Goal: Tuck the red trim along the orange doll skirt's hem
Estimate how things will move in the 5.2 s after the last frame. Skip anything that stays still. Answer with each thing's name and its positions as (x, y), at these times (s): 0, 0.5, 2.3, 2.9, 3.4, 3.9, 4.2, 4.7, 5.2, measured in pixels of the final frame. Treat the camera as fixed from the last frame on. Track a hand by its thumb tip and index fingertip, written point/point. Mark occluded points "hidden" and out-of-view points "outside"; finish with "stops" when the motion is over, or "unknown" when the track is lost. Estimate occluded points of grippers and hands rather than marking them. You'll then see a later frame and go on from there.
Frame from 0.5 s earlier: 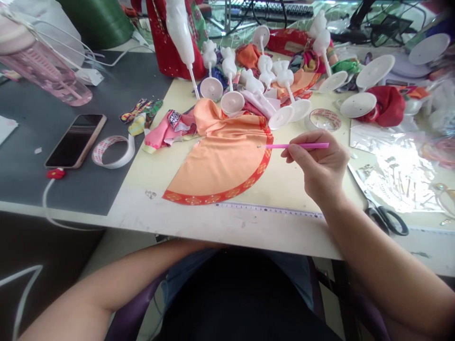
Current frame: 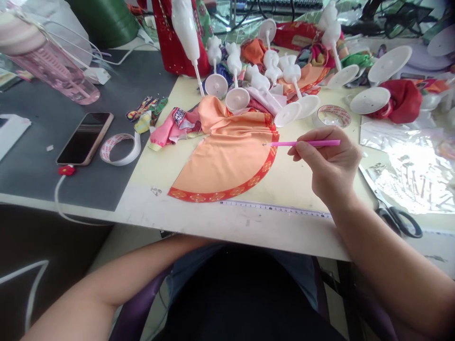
pink pen-like craft tool: (304, 144) (302, 144) (341, 123) (343, 123) (340, 125) (336, 127) (336, 126) (335, 127) (329, 128)
right hand: (296, 145)/(302, 145) (294, 146)/(299, 145) (337, 125)/(337, 124) (339, 125)/(339, 125) (336, 128)/(337, 125) (331, 129)/(331, 128) (333, 128)/(331, 127) (331, 129)/(329, 130) (319, 131)/(321, 130)

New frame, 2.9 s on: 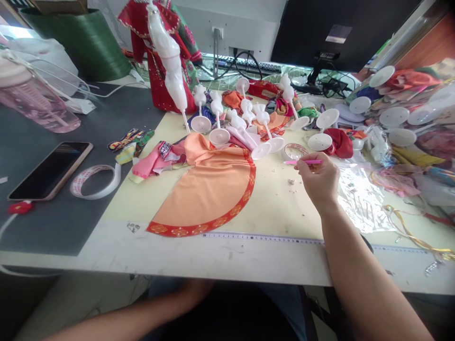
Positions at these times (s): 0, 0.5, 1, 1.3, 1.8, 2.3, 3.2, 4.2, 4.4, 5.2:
pink pen-like craft tool: (302, 162) (301, 163) (298, 164) (298, 164) (298, 164) (291, 168) (231, 228) stops
right hand: (299, 164)/(299, 163) (298, 165)/(298, 163) (295, 166)/(295, 165) (296, 165)/(295, 164) (294, 166)/(294, 166) (284, 170)/(286, 169) (232, 232)/(225, 230) stops

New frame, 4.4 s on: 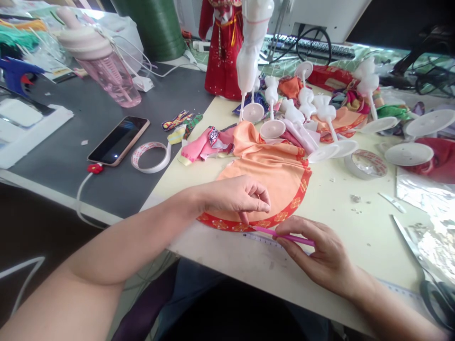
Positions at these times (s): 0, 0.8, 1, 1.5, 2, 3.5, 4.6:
pink pen-like craft tool: (283, 236) (288, 236) (298, 236) (333, 222) (329, 220) (302, 242) (302, 240)
left hand: (271, 211)/(268, 215) (271, 215)/(267, 219) (276, 206)/(272, 211) (277, 200)/(279, 204) (277, 204)/(282, 205) (277, 209)/(279, 213) (285, 213)/(286, 217)
right hand: (284, 240)/(277, 236) (288, 241)/(281, 236) (295, 239)/(289, 235) (325, 223)/(327, 219) (319, 223)/(324, 218) (298, 244)/(296, 246) (300, 243)/(296, 246)

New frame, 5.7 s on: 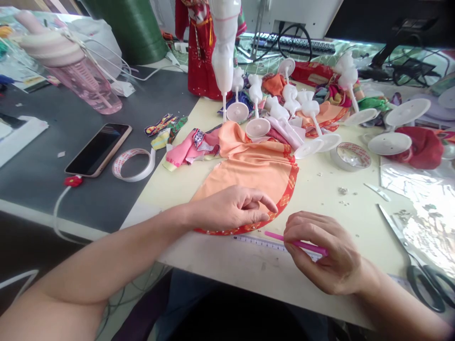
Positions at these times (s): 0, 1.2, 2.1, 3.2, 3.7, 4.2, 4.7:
pink pen-like craft tool: (295, 242) (316, 227) (315, 231) (280, 245) (279, 246) stops
left hand: (272, 217)/(278, 216) (265, 202)/(269, 185) (266, 205)/(270, 186) (243, 215)/(244, 223) (241, 220)/(242, 230) (245, 222)/(242, 231) (246, 223)/(240, 230)
right hand: (293, 242)/(286, 248) (307, 233)/(306, 225) (306, 236)/(304, 227) (280, 246)/(272, 248) (281, 246)/(269, 251) (281, 249)/(270, 252) (280, 250)/(271, 254)

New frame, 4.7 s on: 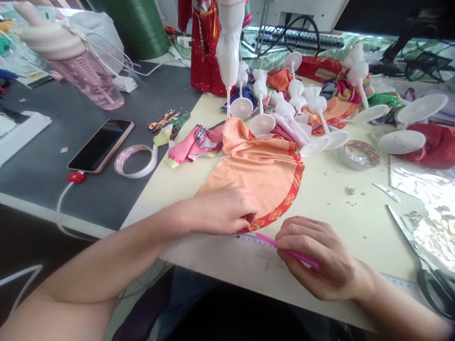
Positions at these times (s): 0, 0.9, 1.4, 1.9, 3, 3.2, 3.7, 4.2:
pink pen-like craft tool: (287, 249) (285, 248) (286, 249) (286, 250) (298, 254) (299, 253) (301, 256) (365, 211)
left hand: (249, 222)/(244, 229) (246, 217)/(244, 228) (249, 219)/(245, 229) (252, 222)/(245, 228) (256, 224)/(246, 226) (256, 225)/(246, 224) (263, 225)/(246, 220) (261, 220)/(246, 220)
right hand: (286, 250)/(277, 255) (285, 249)/(276, 253) (286, 250)/(278, 255) (286, 250)/(277, 254) (295, 252)/(285, 258) (296, 252)/(286, 258) (297, 253)/(288, 260) (350, 213)/(351, 208)

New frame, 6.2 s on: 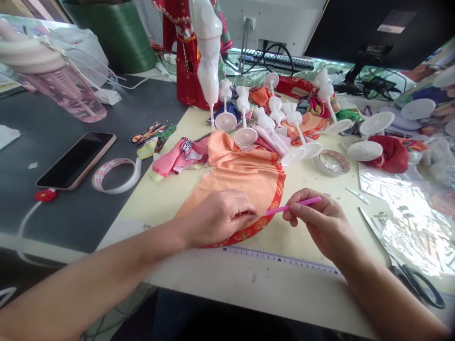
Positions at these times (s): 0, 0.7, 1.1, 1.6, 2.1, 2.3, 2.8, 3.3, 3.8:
pink pen-like craft tool: (292, 206) (300, 210) (301, 211) (302, 211) (296, 219) (293, 223) (279, 235) stops
left hand: (256, 215)/(258, 220) (252, 207)/(255, 211) (252, 209)/(256, 213) (251, 210)/(255, 214) (247, 209)/(253, 213) (244, 210)/(250, 213) (238, 223)/(238, 230) stops
right hand: (291, 203)/(292, 208) (294, 210)/(294, 210) (294, 211)/(295, 212) (295, 212)/(296, 212) (290, 220)/(289, 221) (288, 226)/(286, 225) (277, 237)/(273, 238) stops

